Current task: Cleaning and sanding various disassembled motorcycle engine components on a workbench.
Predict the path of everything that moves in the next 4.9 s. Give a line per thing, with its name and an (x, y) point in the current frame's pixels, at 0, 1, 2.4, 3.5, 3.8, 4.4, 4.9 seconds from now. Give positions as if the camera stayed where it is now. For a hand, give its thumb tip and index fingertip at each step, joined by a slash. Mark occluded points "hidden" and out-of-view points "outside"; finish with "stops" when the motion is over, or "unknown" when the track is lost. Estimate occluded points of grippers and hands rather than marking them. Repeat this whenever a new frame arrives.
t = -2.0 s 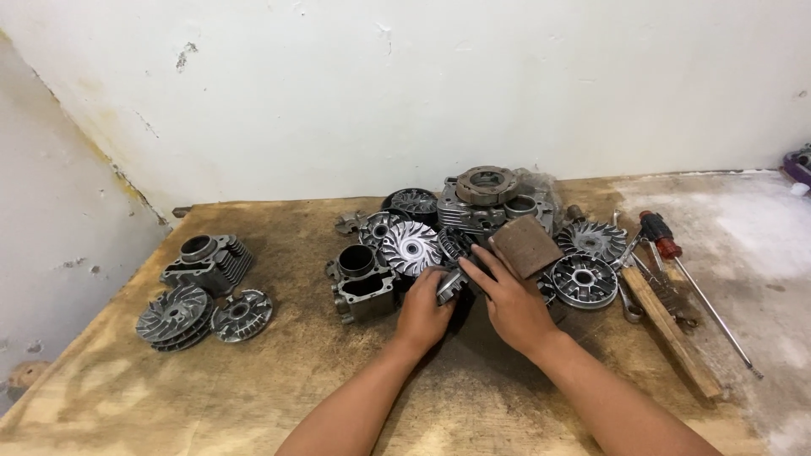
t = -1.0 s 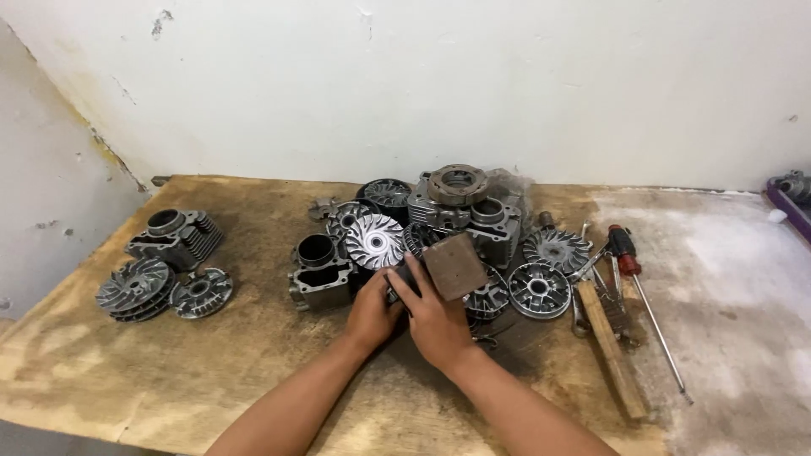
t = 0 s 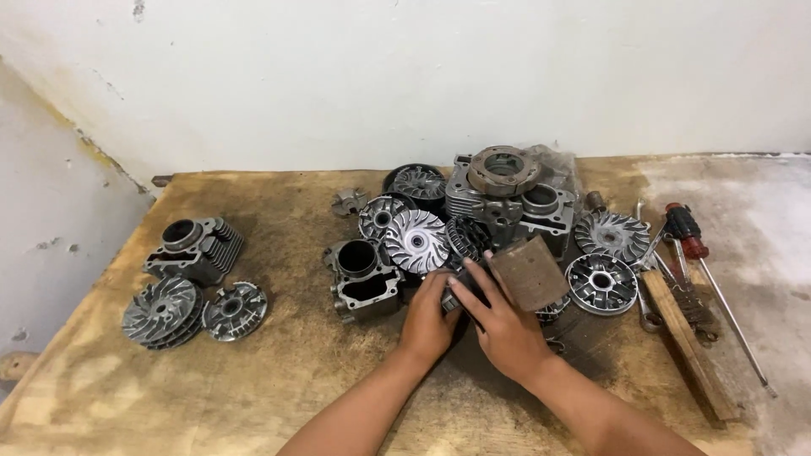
curled brown sandpaper sheet: (522, 276) (533, 271) (519, 269) (523, 270) (536, 264) (502, 277) (510, 272)
left hand: (458, 309)/(459, 278) (461, 310)/(458, 283) (462, 311)/(459, 291) (462, 311)/(456, 285) (462, 322)/(458, 287) (464, 316)/(460, 292) (464, 320)/(456, 297)
right hand: (482, 312)/(450, 281) (499, 299)/(465, 278) (495, 306)/(456, 289) (493, 305)/(458, 286) (504, 302)/(463, 276) (496, 319)/(447, 301) (498, 309)/(452, 290)

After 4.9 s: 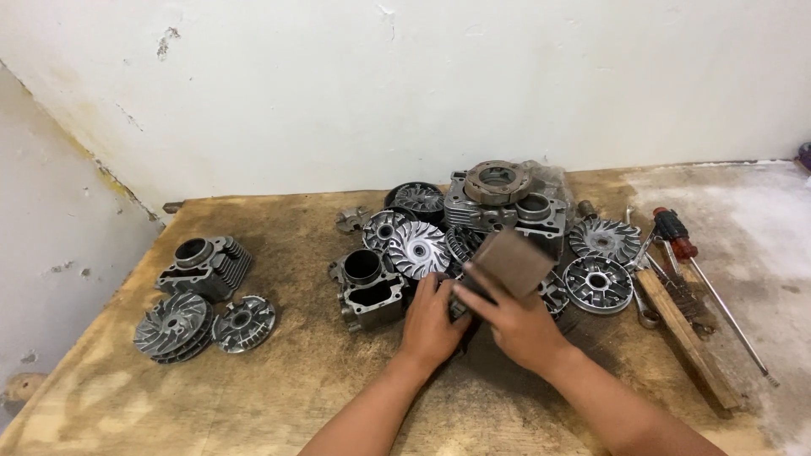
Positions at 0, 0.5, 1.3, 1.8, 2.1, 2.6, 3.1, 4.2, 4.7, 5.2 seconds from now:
smooth-faced silver variator pulley: (461, 304) (463, 302) (460, 303) (458, 306) (458, 305) (456, 305) (471, 290) (484, 284) (449, 277) (419, 276)
curled brown sandpaper sheet: (506, 267) (523, 256) (508, 256) (494, 277) (491, 270) (494, 277) (556, 248) (544, 261) (505, 289) (512, 293)
left hand: (464, 317)/(455, 296) (465, 312)/(457, 294) (465, 317)/(454, 300) (461, 316)/(455, 301) (463, 318)/(458, 303) (455, 309)/(457, 296) (464, 300)/(459, 289) (503, 331)/(450, 260) (462, 304)/(396, 251) (381, 283)/(409, 260)
right hand: (496, 305)/(451, 286) (500, 299)/(461, 278) (497, 307)/(452, 288) (493, 311)/(448, 300) (487, 311)/(443, 305) (496, 310)/(448, 292) (523, 282)/(503, 249) (526, 283)/(513, 253) (502, 287)/(485, 270) (527, 301)/(518, 286)

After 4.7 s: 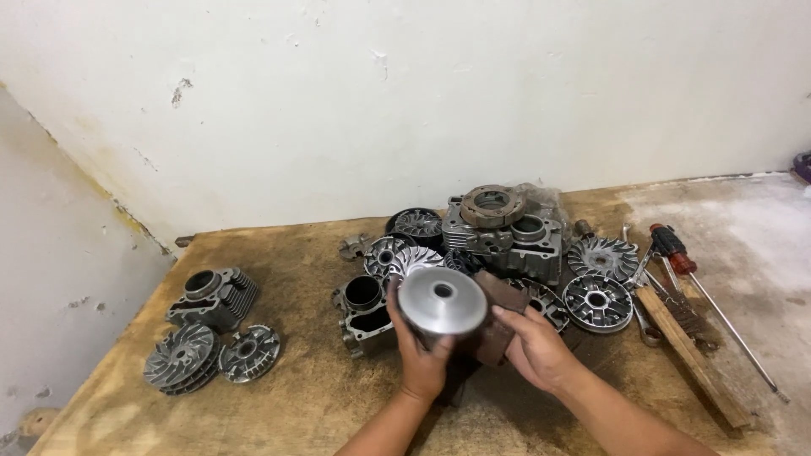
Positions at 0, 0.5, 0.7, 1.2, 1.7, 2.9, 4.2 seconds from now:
smooth-faced silver variator pulley: (442, 303) (417, 303) (428, 306) (446, 315) (437, 311) (439, 309) (450, 313)
curled brown sandpaper sheet: (501, 313) (505, 316) (531, 308) (486, 301) (476, 300) (465, 309) (494, 279)
left hand: (455, 328)/(392, 279) (380, 310)/(408, 287) (389, 313)/(416, 287) (407, 309)/(452, 289) (394, 302)/(440, 281) (405, 304)/(442, 285) (412, 299)/(454, 286)
right hand: (497, 311)/(480, 295) (521, 324)/(511, 309) (536, 335)/(535, 312) (456, 368)/(426, 345) (462, 357)/(435, 337) (444, 366)/(420, 340) (455, 330)/(436, 302)

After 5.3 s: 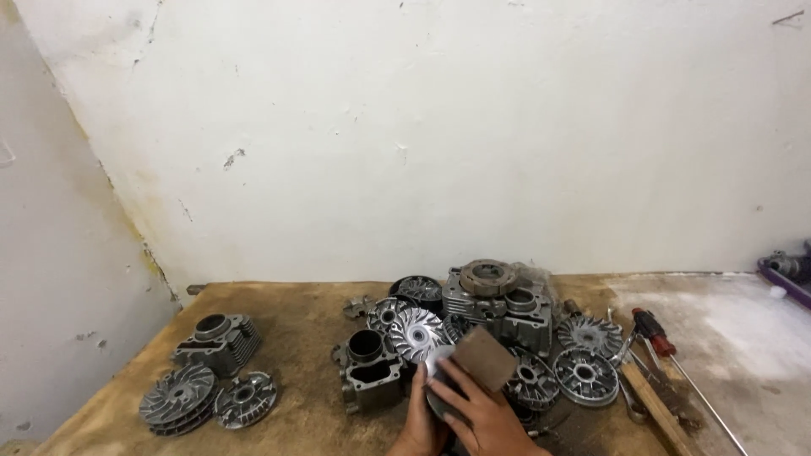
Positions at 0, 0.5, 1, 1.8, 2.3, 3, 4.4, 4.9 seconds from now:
smooth-faced silver variator pulley: (445, 380) (452, 395) (455, 398) (436, 387) (442, 390) (435, 384) stops
curled brown sandpaper sheet: (480, 362) (496, 354) (511, 357) (468, 380) (480, 364) (463, 376) (488, 355) (478, 362)
left hand: (416, 365)/(461, 356) (417, 367)/(455, 354) (425, 372)/(462, 366) (404, 368)/(446, 361) (403, 366)/(447, 354) (403, 358)/(450, 354) (398, 359)/(442, 350) (394, 359)/(440, 355)
right hand: (444, 416)/(428, 383) (452, 396)/(440, 364) (456, 402)/(444, 369) (431, 440)/(410, 406) (453, 413)/(428, 385) (442, 441)/(419, 409) (446, 416)/(430, 376) (444, 431)/(422, 395)

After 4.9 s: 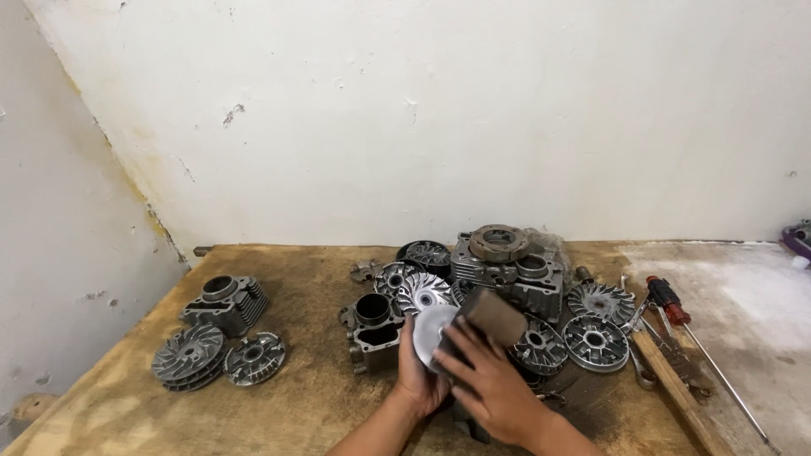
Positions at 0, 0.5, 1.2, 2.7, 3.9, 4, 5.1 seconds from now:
smooth-faced silver variator pulley: (440, 337) (442, 344) (441, 352) (469, 363) (471, 362) (472, 362) (430, 330)
curled brown sandpaper sheet: (488, 322) (471, 337) (478, 335) (513, 302) (520, 304) (519, 304) (508, 330)
left hand: (402, 318)/(448, 314) (416, 322)/(461, 319) (409, 325)/(445, 321) (463, 361)/(474, 338) (457, 357)/(478, 326) (455, 357)/(479, 322) (386, 329)/(415, 309)
right hand: (452, 386)/(430, 353) (449, 395)/(425, 367) (444, 400)/(421, 369) (479, 356)/(457, 335) (489, 346)/(475, 314) (489, 343)/(477, 310) (462, 376)/(470, 320)

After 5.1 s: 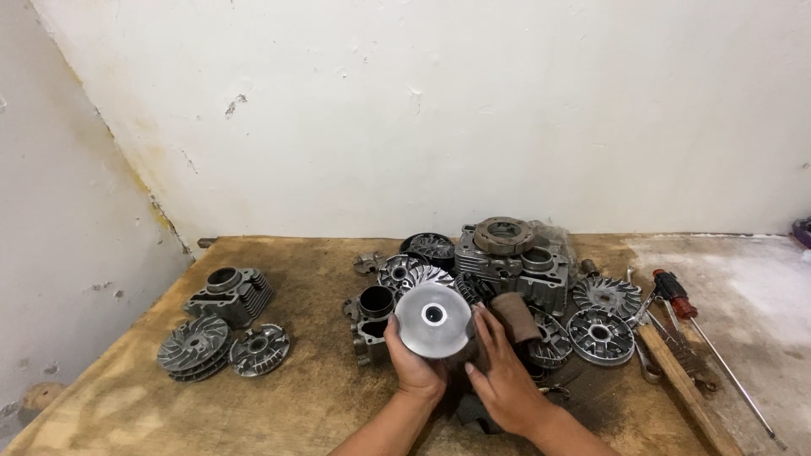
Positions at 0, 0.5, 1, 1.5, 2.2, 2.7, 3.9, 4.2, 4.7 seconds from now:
smooth-faced silver variator pulley: (433, 320) (438, 327) (450, 332) (460, 339) (473, 347) (472, 348) (459, 334) (448, 330) (453, 329)
curled brown sandpaper sheet: (512, 320) (518, 350) (518, 335) (515, 326) (536, 295) (534, 295) (552, 292) (516, 311) (520, 317)
left hand: (389, 320)/(418, 300) (393, 315)/(425, 305) (407, 314)/(447, 303) (429, 318)/(467, 300) (478, 355)/(467, 311) (481, 356)/(475, 309) (412, 312)/(450, 301) (408, 309)/(452, 305) (410, 306)/(452, 310)
right hand: (466, 367)/(474, 310) (459, 378)/(429, 347) (472, 394)/(425, 352) (470, 350)/(445, 346) (498, 334)/(471, 314) (500, 340)/(465, 325) (519, 333)/(493, 298) (492, 355)/(456, 336) (474, 359)/(468, 318)

